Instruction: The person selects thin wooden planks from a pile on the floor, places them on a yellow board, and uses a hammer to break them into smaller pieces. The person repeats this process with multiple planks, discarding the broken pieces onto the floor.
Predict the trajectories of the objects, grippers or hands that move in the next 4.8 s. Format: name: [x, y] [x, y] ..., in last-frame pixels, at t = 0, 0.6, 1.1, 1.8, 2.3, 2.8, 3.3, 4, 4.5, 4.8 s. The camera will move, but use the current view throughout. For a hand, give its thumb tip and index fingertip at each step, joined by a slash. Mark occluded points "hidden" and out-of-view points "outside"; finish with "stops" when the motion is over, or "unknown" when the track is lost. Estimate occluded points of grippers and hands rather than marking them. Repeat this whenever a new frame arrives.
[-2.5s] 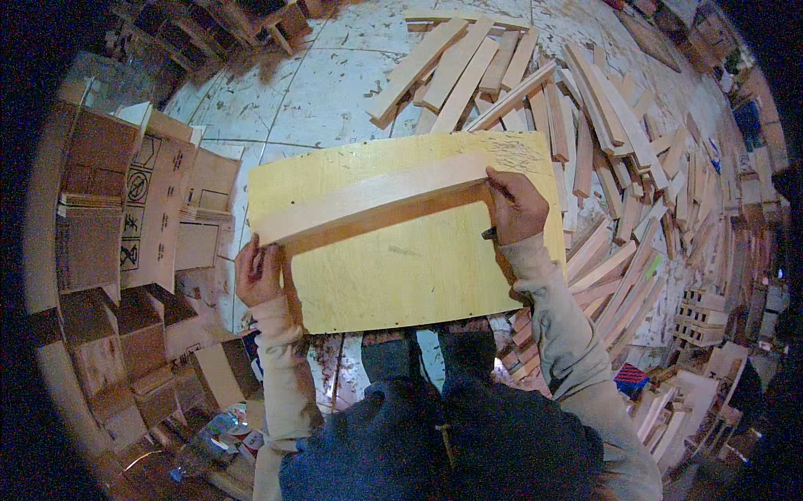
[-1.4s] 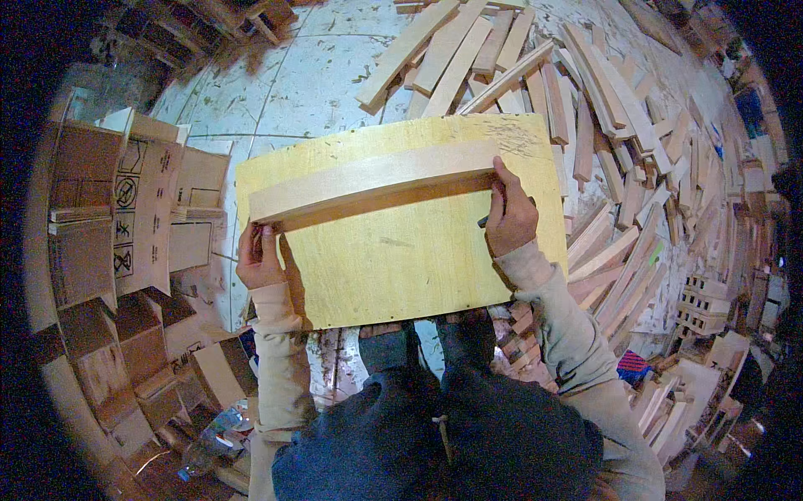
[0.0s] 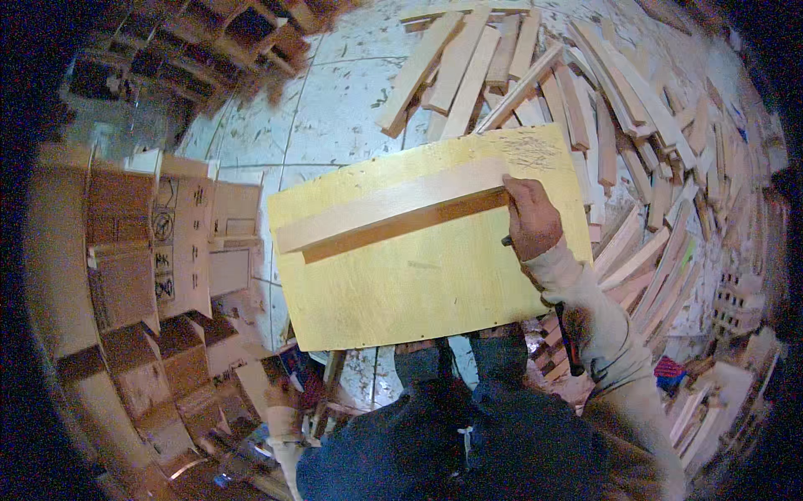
black and orange hammer: [562, 323] [562, 323] [562, 323] [552, 274] [528, 230] [559, 220] [651, 209] [533, 255] [498, 247] [513, 254]
stack of pale wooden planks: [391, 202] [393, 199] [388, 200] [387, 204] [385, 202] [385, 201] [385, 201] [446, 192] stops
small metal nail: hidden hidden [270, 283] [487, 188] [482, 185] hidden hidden hidden hidden hidden
left hand: [290, 376]/[284, 371] [290, 380]/[288, 374] [281, 311]/[277, 300] [483, 191]/[483, 180] [479, 191]/[469, 169] [453, 175]/[451, 142] [447, 175]/[446, 141] [283, 302]/[272, 287] [289, 373]/[282, 366] [296, 370]/[291, 362]
right hand: [514, 198]/[507, 176] [505, 202]/[501, 185] [506, 204]/[500, 183] [560, 290]/[576, 285] [555, 277]/[546, 277] [568, 258]/[564, 287] [578, 285]/[568, 296] [531, 297]/[533, 299] [509, 284]/[512, 298] [524, 289]/[524, 309]

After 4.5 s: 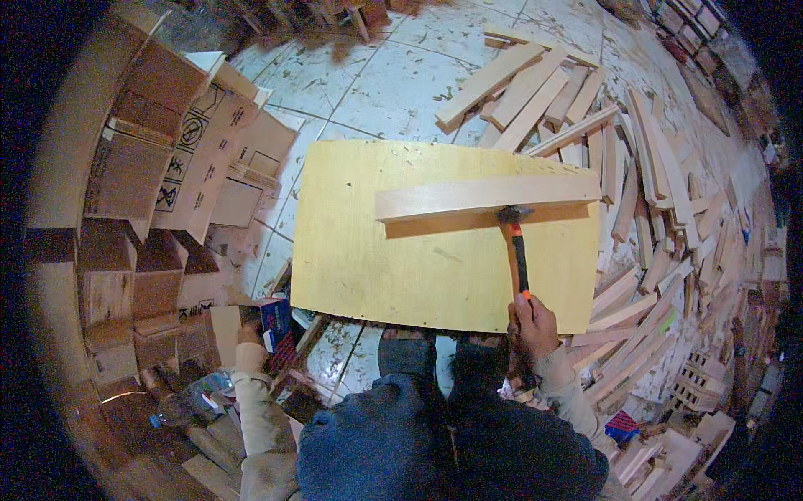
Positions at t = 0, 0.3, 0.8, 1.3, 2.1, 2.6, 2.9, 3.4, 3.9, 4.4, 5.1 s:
black and orange hammer: [519, 261] [536, 269] [534, 272] [499, 263] [476, 249] [488, 263] [614, 393] [480, 255] [536, 271] [541, 286] [549, 309]
stack of pale wooden planks: [492, 194] [492, 194] [492, 194] [492, 194] [493, 196] [517, 195] [518, 194] [521, 195] [521, 199] [567, 283] hidden
small metal nail: hidden hidden hidden [320, 250] [412, 210] [412, 210] [412, 210] hidden hidden hidden hidden
left hand: [260, 327]/[255, 318] [267, 327]/[264, 318] [269, 337]/[268, 328] [317, 261]/[313, 249] [401, 221]/[382, 188] [427, 234]/[421, 196] [426, 230]/[421, 199] [426, 234]/[423, 197] [428, 236]/[419, 191] [469, 262]/[473, 206] outside/[599, 451]
right hand: [516, 298]/[512, 313] [530, 305]/[523, 325] [531, 310]/[529, 325] [507, 307]/[510, 325] [492, 291]/[502, 310] [509, 314]/[516, 327] [533, 356]/[536, 352] [494, 300]/[505, 318] [527, 320]/[532, 319] [556, 320]/[560, 298] [644, 463]/[656, 462]

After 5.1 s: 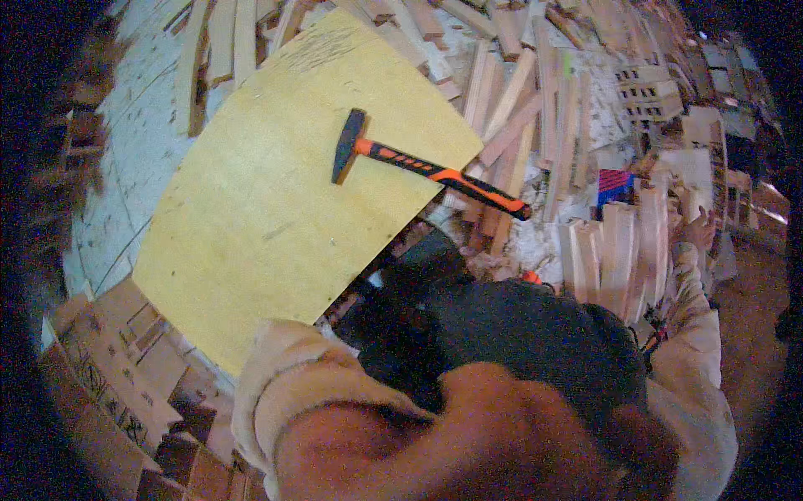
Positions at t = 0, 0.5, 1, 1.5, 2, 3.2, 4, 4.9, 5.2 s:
bundle of thin wooden planks: hidden [549, 87] [509, 47] [313, 130] [261, 177] [237, 208] stops
left hand: [566, 442]/[601, 370] [601, 445]/[652, 395] [262, 278]/[161, 210] [261, 228]/[256, 193] [230, 259]/[214, 241] [193, 310]/[179, 308] [195, 316]/[184, 314] [288, 413]/[282, 414] [285, 420]/[278, 419]
right hand: [664, 202]/[675, 194] [533, 133]/[547, 128] [509, 119]/[515, 97] [386, 48]/[386, 32] [443, 12]/[449, 9] [338, 113]/[315, 94] [331, 107]/[310, 91] [336, 116]/[310, 100] [335, 129]/[309, 102]

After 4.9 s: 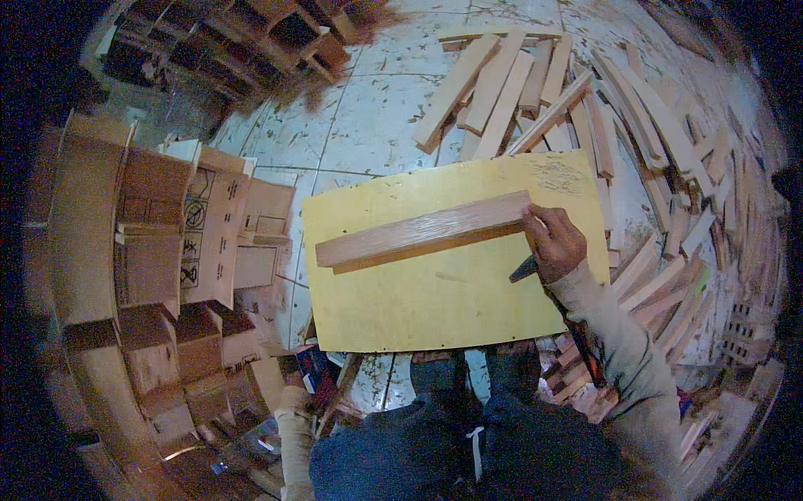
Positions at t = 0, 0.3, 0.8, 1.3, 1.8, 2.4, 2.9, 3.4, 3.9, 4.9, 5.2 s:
black and orange hammer: [524, 269] [524, 269] [524, 269] [524, 269] [554, 289] [570, 242] [688, 207] [678, 403] [557, 259] [544, 296] [533, 311]
bundle of thin wooden planks: [424, 240] [427, 238] [429, 237] [416, 240] [425, 242] [425, 236] [425, 236] [426, 238] [424, 233] [488, 224] [492, 232]
reddish wooden plank: [423, 228] [426, 227] [429, 225] [416, 230] [424, 230] [424, 226] [423, 226] [424, 228] [423, 224] [486, 215] [491, 223]
left hand: [307, 384]/[301, 380] [301, 386]/[295, 380] [275, 360]/[267, 352] [504, 212]/[506, 197] [513, 218]/[511, 205] [510, 217]/[502, 199] [487, 211]/[492, 181] [487, 211]/[493, 180] [488, 208]/[490, 181] [392, 256]/[378, 235] [394, 277]/[383, 263]
right hand: [535, 233]/[528, 212] [528, 241]/[526, 212] [525, 246]/[526, 211] [528, 244]/[528, 212] [561, 297]/[579, 278] [573, 298]/[575, 300] [578, 310]/[587, 316] [588, 313]/[575, 321] [550, 289]/[555, 298] [540, 335]/[554, 332] [539, 347]/[551, 345]

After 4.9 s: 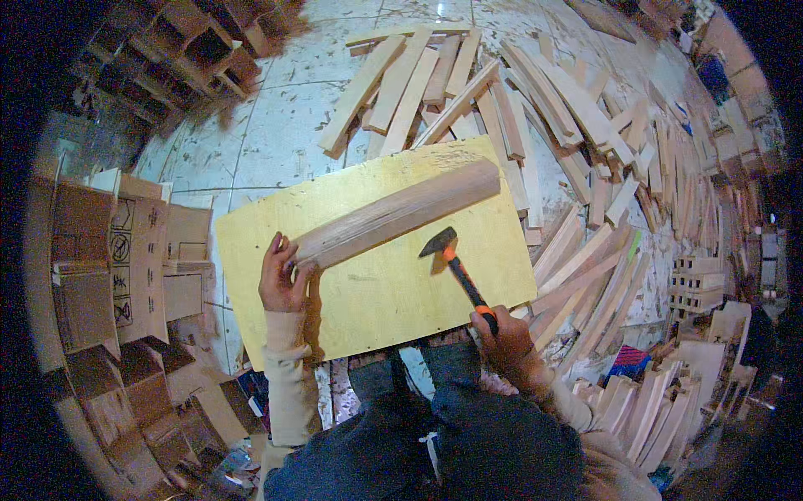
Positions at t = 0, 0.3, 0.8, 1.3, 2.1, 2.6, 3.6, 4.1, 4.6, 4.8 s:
black and orange hammer: [465, 282] [456, 299] [395, 268] [410, 270] [418, 263] [412, 263] [443, 241] [605, 365] [411, 247] [558, 200]
bundle of thin wooden planks: [397, 219] [400, 226] [425, 203] [419, 207] [419, 207] [419, 207] [435, 186] stops
reddish wooden plank: [394, 210] [398, 218] [423, 196] [416, 200] [416, 200] [416, 200] [439, 173] [428, 179] stops
small metal nail: hidden hidden hidden hidden [295, 291] [354, 241] [374, 209] [374, 209] hidden hidden
left hand: [308, 265]/[292, 246] [313, 286]/[300, 273] [320, 274]/[296, 248] [253, 419]/[248, 410] [298, 298]/[290, 287] [360, 250]/[348, 236] [362, 226]/[350, 201] [364, 232]/[356, 207] stops
right hand: [470, 321]/[485, 316] [471, 333]/[484, 329] [417, 310]/[428, 306] [434, 321]/[427, 305] [433, 302]/[445, 312] [435, 309]/[447, 312] [457, 292]/[465, 301] [516, 362]/[490, 348] [433, 286]/[457, 288] [481, 295]/[481, 298]

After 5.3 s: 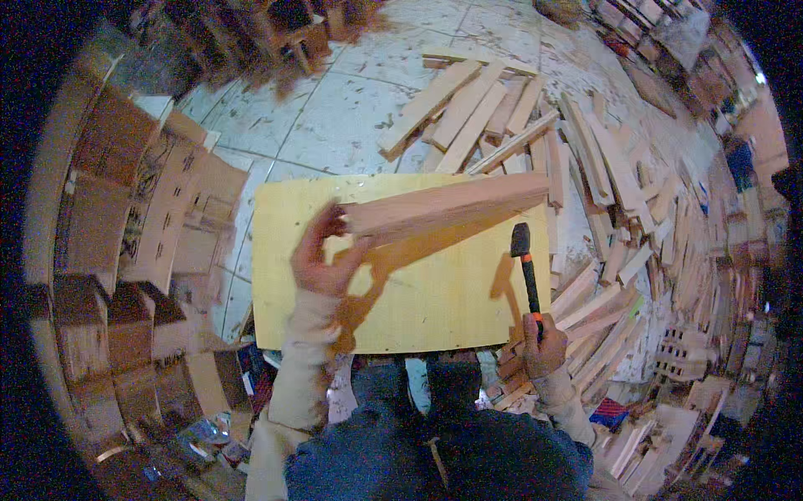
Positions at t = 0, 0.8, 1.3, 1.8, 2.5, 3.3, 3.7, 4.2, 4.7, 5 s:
black and orange hammer: [529, 282] [523, 313] stops
bundle of thin wooden planks: [452, 213] [405, 226] [408, 228] [400, 244] [425, 226] [417, 217] stops
tan wooden plank: [557, 169] [567, 167] [603, 187] [441, 223] [431, 214] [424, 204] [419, 206] [425, 203] [438, 201] [438, 202]
left hand: [362, 239]/[333, 201] [457, 238]/[459, 217] [303, 245]/[290, 230] [288, 223]/[281, 207] [309, 236]/[300, 221] [294, 231]/[286, 214] [293, 232]/[285, 217] [224, 366]/[219, 359] [231, 373]/[227, 366] [229, 328]/[222, 312]
right hand: [523, 320]/[529, 327] [544, 202]/[563, 198] [619, 234]/[612, 230] [546, 220]/[523, 226] [525, 236]/[531, 222] [521, 229]/[523, 217] [517, 232]/[515, 211] [513, 234]/[512, 210] stops

